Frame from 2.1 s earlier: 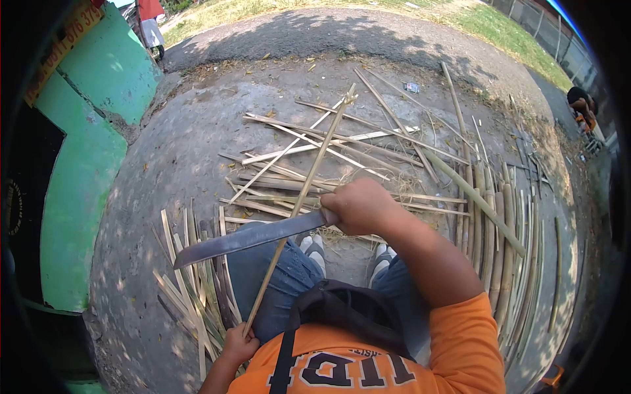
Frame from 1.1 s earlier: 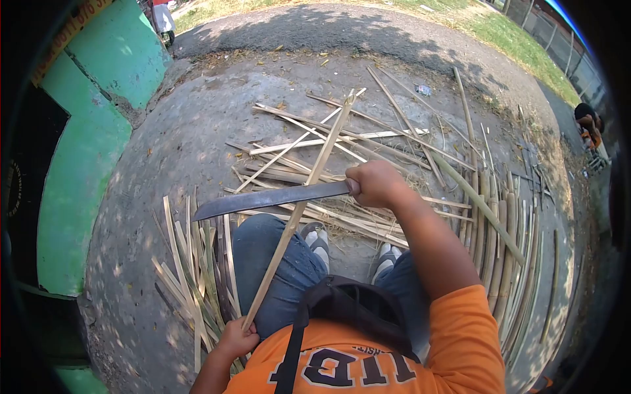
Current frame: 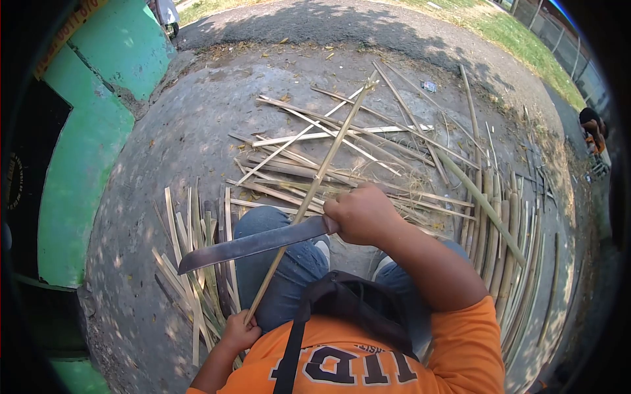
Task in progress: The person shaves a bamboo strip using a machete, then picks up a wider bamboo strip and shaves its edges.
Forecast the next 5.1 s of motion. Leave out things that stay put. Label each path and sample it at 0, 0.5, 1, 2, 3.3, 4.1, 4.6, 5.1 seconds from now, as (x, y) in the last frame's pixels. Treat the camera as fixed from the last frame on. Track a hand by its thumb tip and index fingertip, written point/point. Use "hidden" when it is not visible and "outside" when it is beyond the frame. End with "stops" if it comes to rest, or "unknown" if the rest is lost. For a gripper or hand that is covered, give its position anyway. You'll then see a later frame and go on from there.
machete: (260, 242) (249, 230) (287, 136) (269, 228) (278, 185) (276, 188) (292, 138) (343, 69)
right hand: (341, 220)/(341, 213) (337, 217)/(336, 210) (371, 166)/(372, 165) (352, 199)/(353, 197) (367, 171)/(369, 168) (366, 178)/(365, 175) (382, 155)/(385, 152) (391, 145)/(398, 144)

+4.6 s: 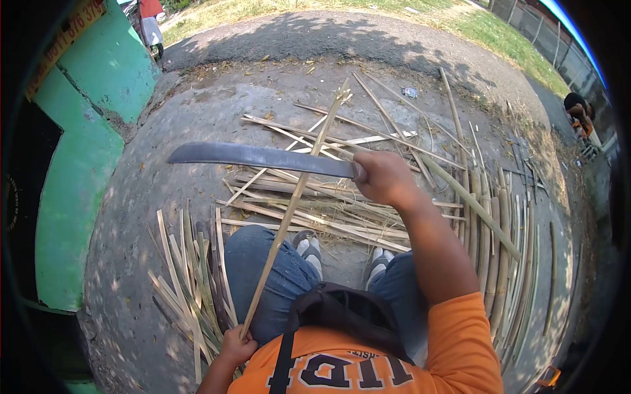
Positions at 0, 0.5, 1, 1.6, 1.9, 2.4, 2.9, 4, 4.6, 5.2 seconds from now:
machete: (271, 159) (316, 87) (321, 98) (264, 203) (315, 97) (276, 154) (255, 225) (299, 107) (321, 98) (327, 100)
right hand: (359, 168)/(362, 165) (367, 157)/(375, 155) (373, 151)/(376, 152) (348, 184)/(351, 180) (368, 154)/(372, 158) (356, 171)/(356, 170) (339, 200)/(341, 197) (365, 160)/(368, 160) (375, 149)/(378, 151) (371, 151)/(376, 154)

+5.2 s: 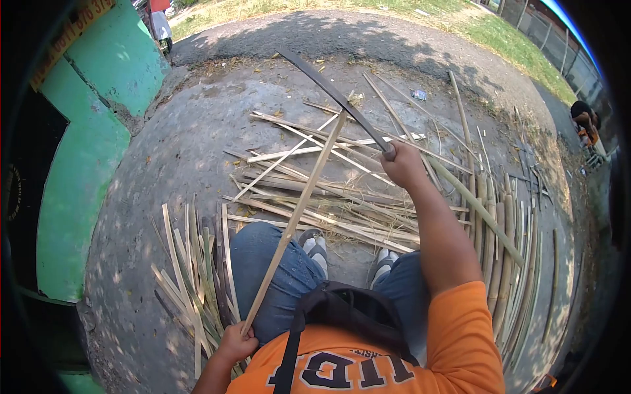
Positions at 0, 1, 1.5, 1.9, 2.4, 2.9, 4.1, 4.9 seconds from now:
machete: (340, 99) (330, 84) (360, 88) (337, 157) (420, 100) (324, 102) (243, 233) (226, 253)
long bamboo strip: (297, 216) (299, 212) (300, 209) (334, 212) (320, 217) (256, 200) (269, 197) (284, 197)
left hand: (254, 338)/(250, 337) (256, 338)/(252, 338) (255, 338)/(251, 337) (255, 338)/(250, 336) (253, 341)/(249, 339) (254, 334)/(248, 326) (268, 302)/(255, 299) (282, 301)/(268, 290)
right hand: (382, 152)/(387, 155) (380, 155)/(384, 154) (389, 151)/(391, 150) (385, 184)/(387, 178) (413, 154)/(420, 156) (395, 157)/(409, 158) (330, 231)/(338, 220) (313, 235)/(315, 228)

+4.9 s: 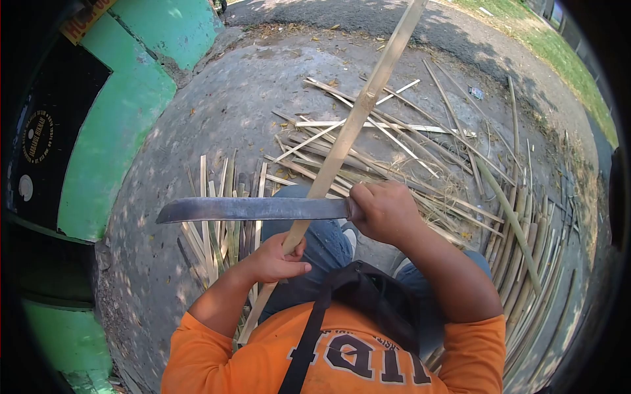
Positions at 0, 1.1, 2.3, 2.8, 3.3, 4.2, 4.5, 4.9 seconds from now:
machete: (261, 209) (266, 205) (270, 210) (272, 204) (273, 210) (300, 149) (287, 188) (281, 193)
long bamboo strip: (333, 163) (328, 168) (325, 172) (331, 174) (337, 174) (340, 169) (342, 172) (347, 171)
left hand: (308, 269)/(297, 256) (306, 260)/(301, 249) stops
right hand: (356, 207)/(360, 200) (352, 203)/(358, 197) (353, 199)/(358, 196) (356, 198)/(361, 194) (357, 199)/(362, 196) (384, 177)/(388, 174) (374, 183)/(378, 179) (369, 195)/(372, 190)

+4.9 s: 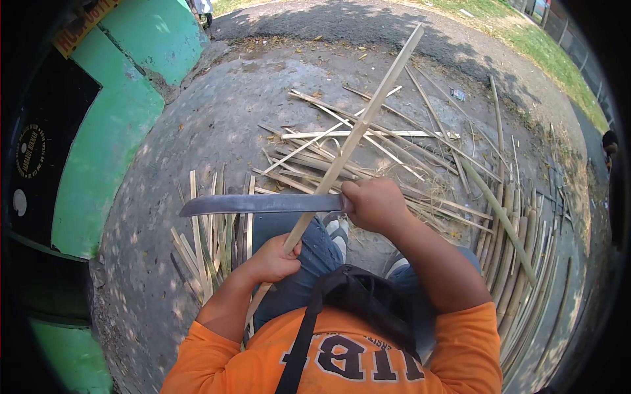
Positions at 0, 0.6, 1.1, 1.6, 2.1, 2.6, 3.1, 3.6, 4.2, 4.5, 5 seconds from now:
machete: (268, 203) (299, 150) (322, 134) (289, 191) (279, 196) (336, 112) (346, 103) (291, 209) (305, 164) (368, 89) (298, 211)
long bamboo strip: (330, 178) (331, 179) (335, 184) (340, 177) (339, 174) (343, 170) (343, 173) (345, 176) (346, 172) (353, 172) (354, 177)
right hand: (352, 200)/(355, 195) (375, 175)/(378, 172) (396, 160)/(398, 161) (372, 184)/(374, 181) (360, 200)/(361, 194) (400, 159)/(404, 158) (404, 151)/(408, 152) (368, 193)/(370, 190) (385, 181)/(385, 178) (424, 144)/(426, 146) (373, 194)/(372, 190)

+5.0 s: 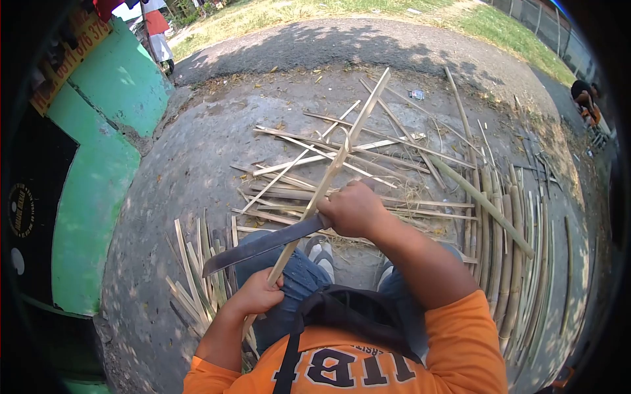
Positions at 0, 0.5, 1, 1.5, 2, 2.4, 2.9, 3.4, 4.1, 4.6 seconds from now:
machete: (268, 243) (300, 138) (344, 110) (277, 237) (275, 186) (353, 109) (271, 226) (277, 191) (275, 201) (331, 115)
right hand: (334, 215)/(333, 212) (366, 168)/(370, 166) (393, 152)/(396, 153) (342, 203)/(343, 199) (348, 188)/(352, 183) (396, 156)/(400, 157) (346, 199)/(347, 195) (354, 183)/(359, 180) (350, 187)/(353, 183) (388, 155)/(394, 156)

